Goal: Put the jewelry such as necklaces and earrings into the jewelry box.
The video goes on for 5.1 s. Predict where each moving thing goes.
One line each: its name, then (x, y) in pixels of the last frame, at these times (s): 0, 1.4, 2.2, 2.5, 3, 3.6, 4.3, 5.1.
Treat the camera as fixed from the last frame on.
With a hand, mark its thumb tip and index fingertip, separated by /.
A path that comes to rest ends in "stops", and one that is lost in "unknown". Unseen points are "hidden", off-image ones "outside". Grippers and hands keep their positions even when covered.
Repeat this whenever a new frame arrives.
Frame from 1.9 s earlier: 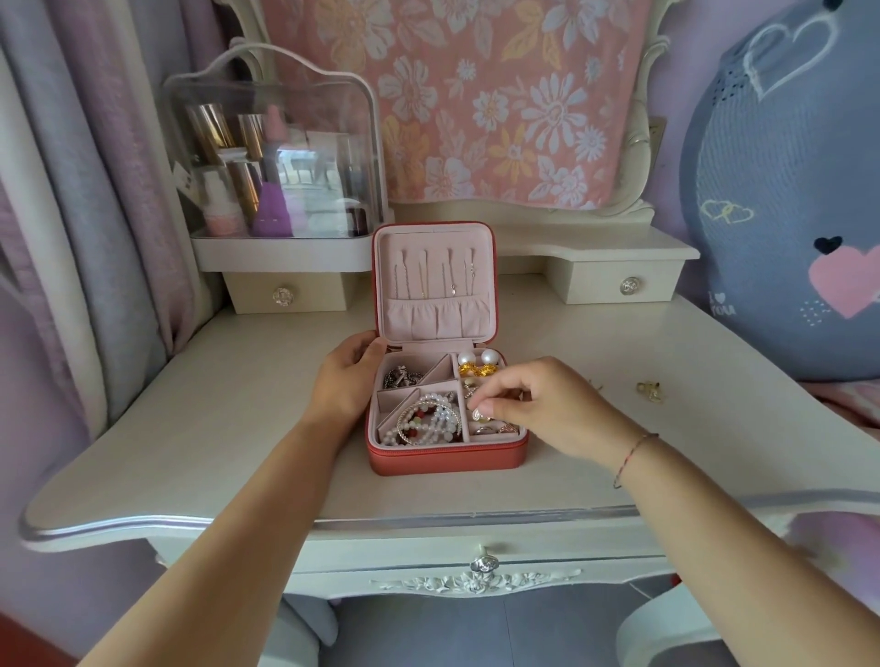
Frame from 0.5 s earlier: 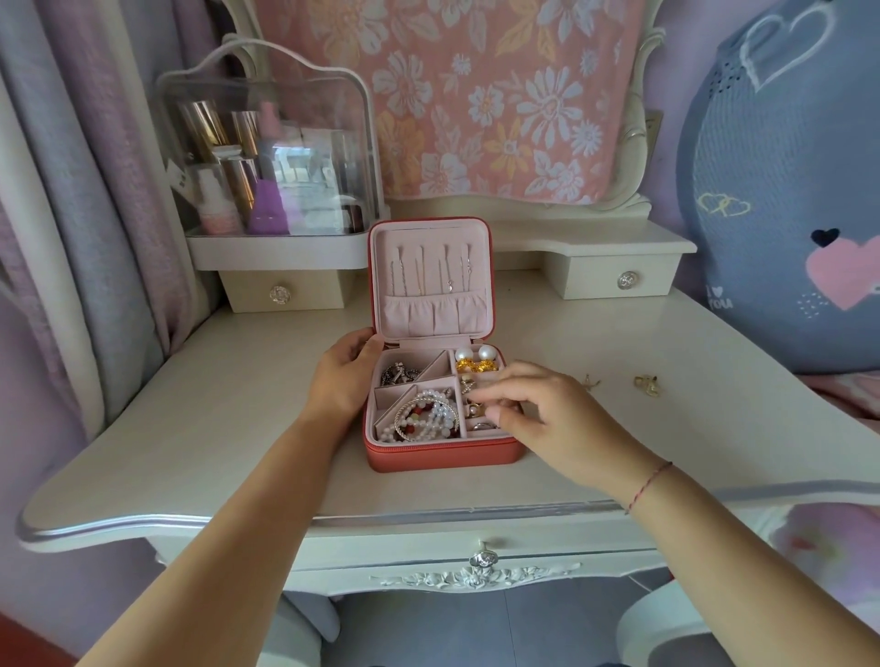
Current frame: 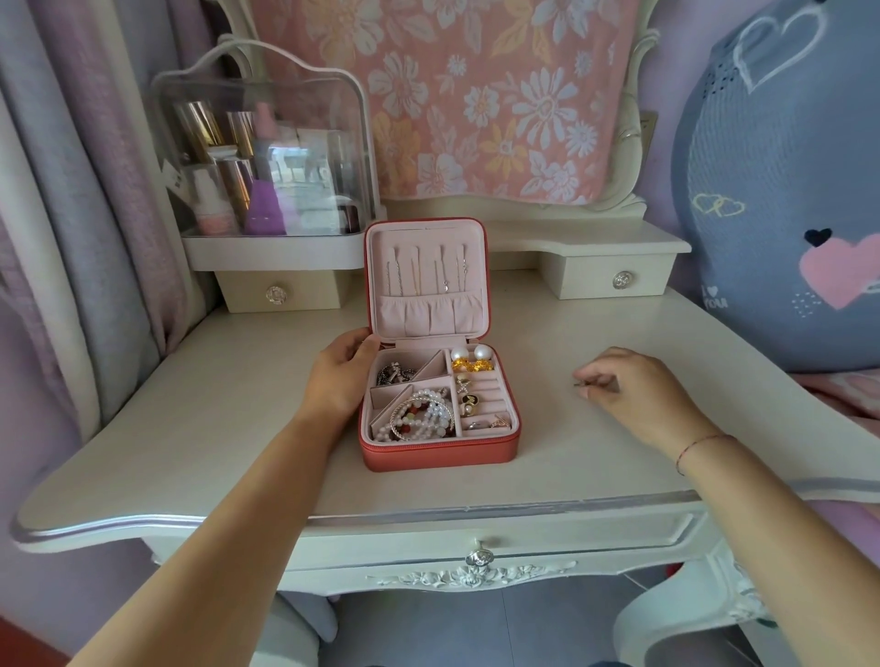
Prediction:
thin gold earring: (580, 382) (472, 380) stops
pearl and gold earring: (645, 380) (645, 380) (645, 380) (645, 380) (645, 380) (645, 380) (632, 378) (584, 400)
right hand: (579, 389)/(574, 383) (493, 376)/(475, 375) (478, 384)/(474, 377) (483, 381)/(475, 375) (494, 382)/(479, 385) (620, 392)/(627, 372) (645, 388)/(634, 386) (582, 393)/(580, 394)

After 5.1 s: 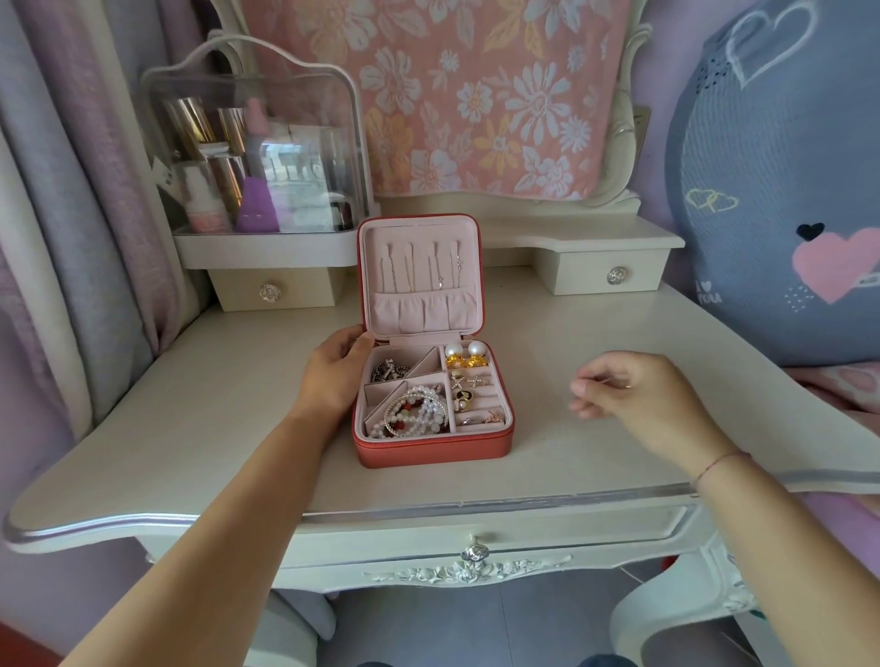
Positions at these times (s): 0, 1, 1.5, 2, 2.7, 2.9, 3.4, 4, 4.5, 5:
pearl and gold earring: (577, 395) (482, 393) (485, 396) (483, 399) stops
small gold earring: (624, 374) (624, 374) (624, 374) (624, 374) (624, 374) (623, 372) (622, 368) (573, 358) (478, 383) (476, 365)
right hand: (575, 388)/(574, 389) (476, 388)/(480, 391) (479, 388)/(493, 399) (481, 396)/(479, 395) (508, 374)/(509, 373) (612, 370)/(607, 357) (621, 372)/(617, 368) (570, 357)/(570, 357) (475, 386)/(475, 383) (468, 363)/(478, 361)

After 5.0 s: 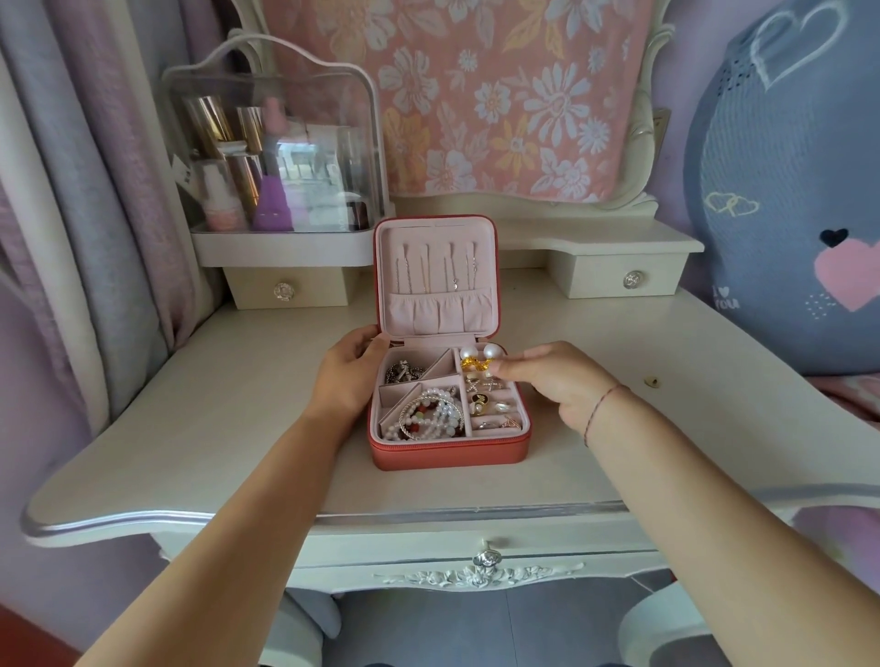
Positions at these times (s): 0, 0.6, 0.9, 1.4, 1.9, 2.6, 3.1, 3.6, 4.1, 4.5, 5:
small gold earring: (494, 369) (489, 368) (491, 366) (497, 367) (499, 350) (484, 359) (493, 358) hidden hidden hidden hidden
small gold earring: (652, 382) (652, 382) (652, 382) (652, 382) (652, 382) (652, 382) (652, 382) (655, 379) (576, 376) (512, 375) (501, 382)
right hand: (484, 366)/(494, 363) (484, 363)/(498, 370) (482, 363)/(495, 366) (489, 365)/(502, 366) (502, 348)/(491, 341) (491, 359)/(482, 357) (509, 356)/(491, 357) (650, 386)/(649, 375) (574, 381)/(577, 381) (518, 380)/(504, 369) (507, 386)/(502, 381)

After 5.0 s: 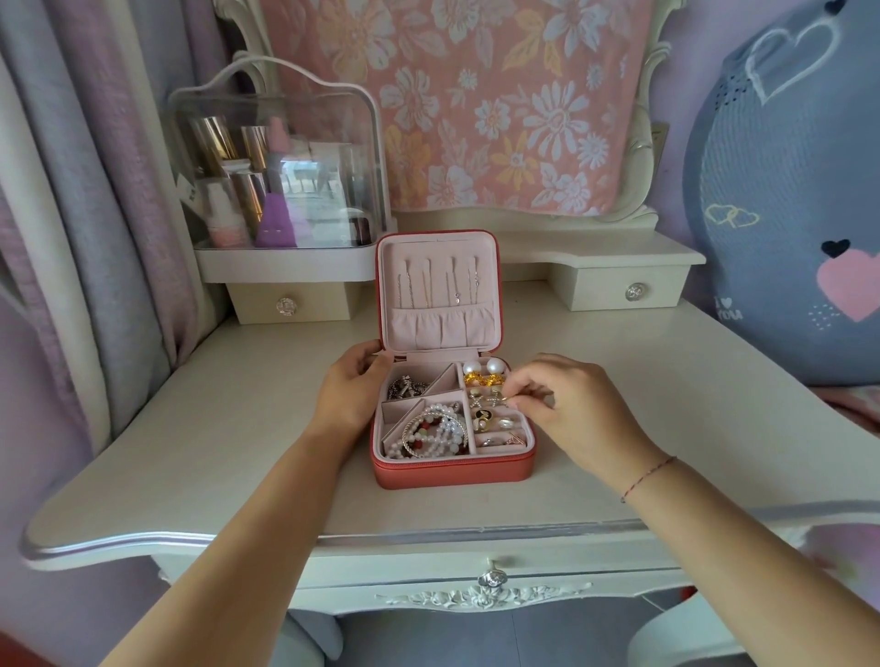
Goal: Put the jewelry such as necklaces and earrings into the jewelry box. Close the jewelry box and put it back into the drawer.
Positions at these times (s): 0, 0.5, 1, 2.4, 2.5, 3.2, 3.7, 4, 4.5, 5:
left hand: (388, 351)/(398, 343) (387, 351)/(393, 343) (386, 348)/(396, 345) (341, 348)/(409, 351) (356, 362)/(418, 363) (383, 341)/(410, 355) (411, 358)/(415, 349) (413, 347)/(406, 331) (433, 468)/(453, 358) (464, 436)/(461, 360)
right hand: (511, 401)/(506, 396) (506, 406)/(503, 405) (531, 401)/(501, 407) (540, 356)/(506, 346) (516, 388)/(507, 359) (495, 397)/(496, 353) (503, 367)/(475, 348) (504, 368)/(482, 356) (511, 373)/(483, 355) (512, 365)/(506, 377)

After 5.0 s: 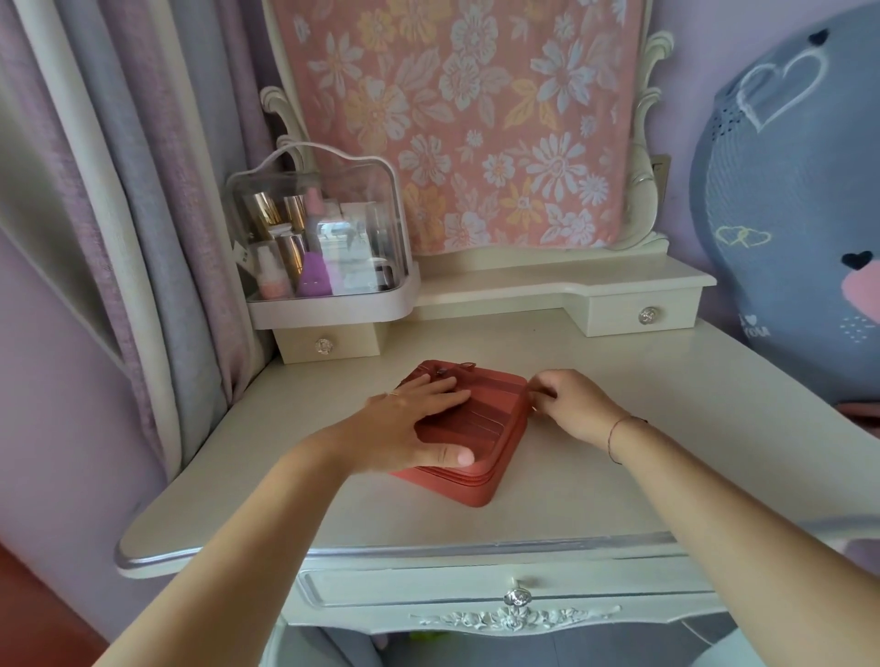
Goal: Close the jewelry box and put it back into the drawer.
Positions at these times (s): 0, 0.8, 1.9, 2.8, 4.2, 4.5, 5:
red jewelry box: (463, 430) (465, 434) (481, 442) (474, 438) (476, 421) stops
left hand: (474, 457)/(475, 389) (473, 450)/(461, 383) (449, 464)/(422, 405) (442, 490)/(443, 504) (397, 468)/(395, 475) (386, 422)/(383, 426) (395, 398)/(391, 400)
right hand: (526, 392)/(521, 403) (496, 489)/(500, 505) (437, 509)/(432, 499) (482, 475)/(480, 425) (426, 440)/(441, 425) (429, 445)/(445, 430) (437, 450)/(449, 432)

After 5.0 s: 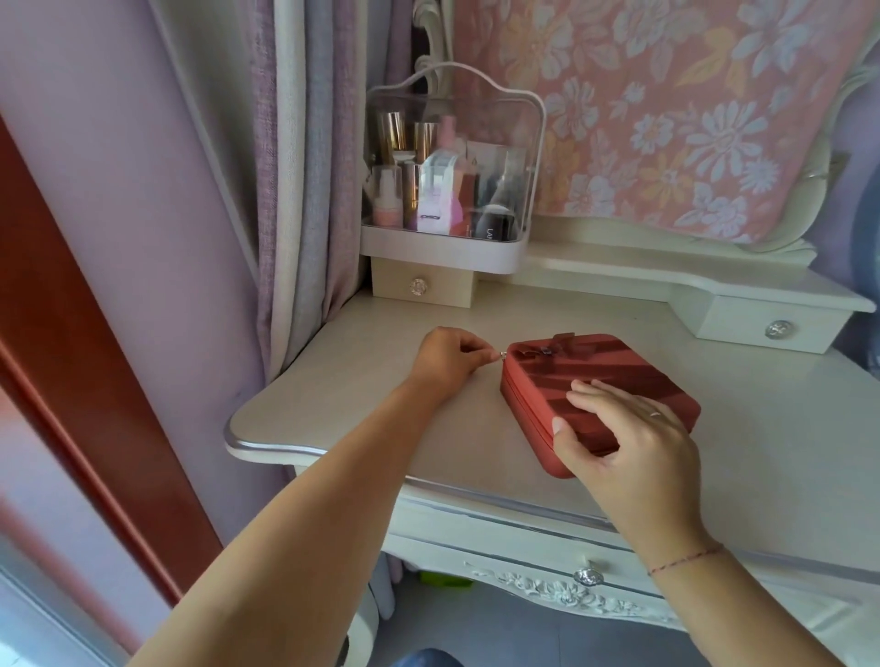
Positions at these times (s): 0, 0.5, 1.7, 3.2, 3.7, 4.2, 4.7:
red jewelry box: (594, 400) (592, 401) (592, 401) (621, 440) (699, 659) outside outside
wide white vanity drawer: (586, 565) (586, 565) outside outside stops
left hand: (496, 353)/(490, 354) (495, 451)/(497, 423) (562, 616)/(535, 573) (577, 376)/(575, 384) (663, 607)/(616, 527) (628, 606)/(653, 640) outside/(614, 593)
right hand: (563, 413)/(570, 398) (602, 533)/(599, 487) (704, 666)/(693, 615) (719, 417)/(688, 440) outside/(786, 607) outside/(743, 649) outside/(788, 637)

